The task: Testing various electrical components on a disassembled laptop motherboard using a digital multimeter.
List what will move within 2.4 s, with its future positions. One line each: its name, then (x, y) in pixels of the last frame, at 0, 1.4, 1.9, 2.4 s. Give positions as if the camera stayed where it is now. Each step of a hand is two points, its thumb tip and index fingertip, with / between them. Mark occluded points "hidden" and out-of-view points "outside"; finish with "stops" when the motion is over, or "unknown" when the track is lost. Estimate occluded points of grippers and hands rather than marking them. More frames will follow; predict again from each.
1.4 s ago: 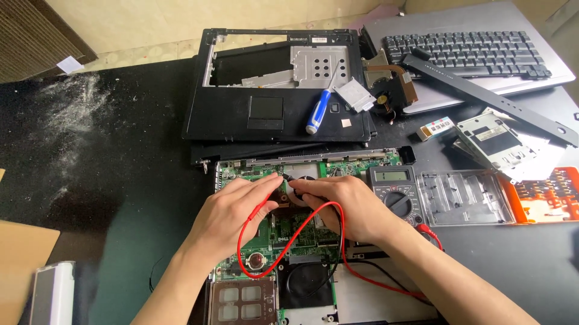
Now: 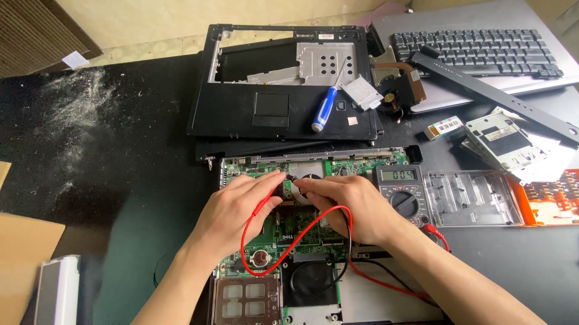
left hand: (278, 199)/(284, 177) (277, 202)/(285, 181) (278, 200)/(283, 176) (277, 199)/(281, 165)
right hand: (313, 195)/(296, 182) (304, 210)/(295, 187) (310, 209)/(297, 185) (308, 203)/(295, 181)

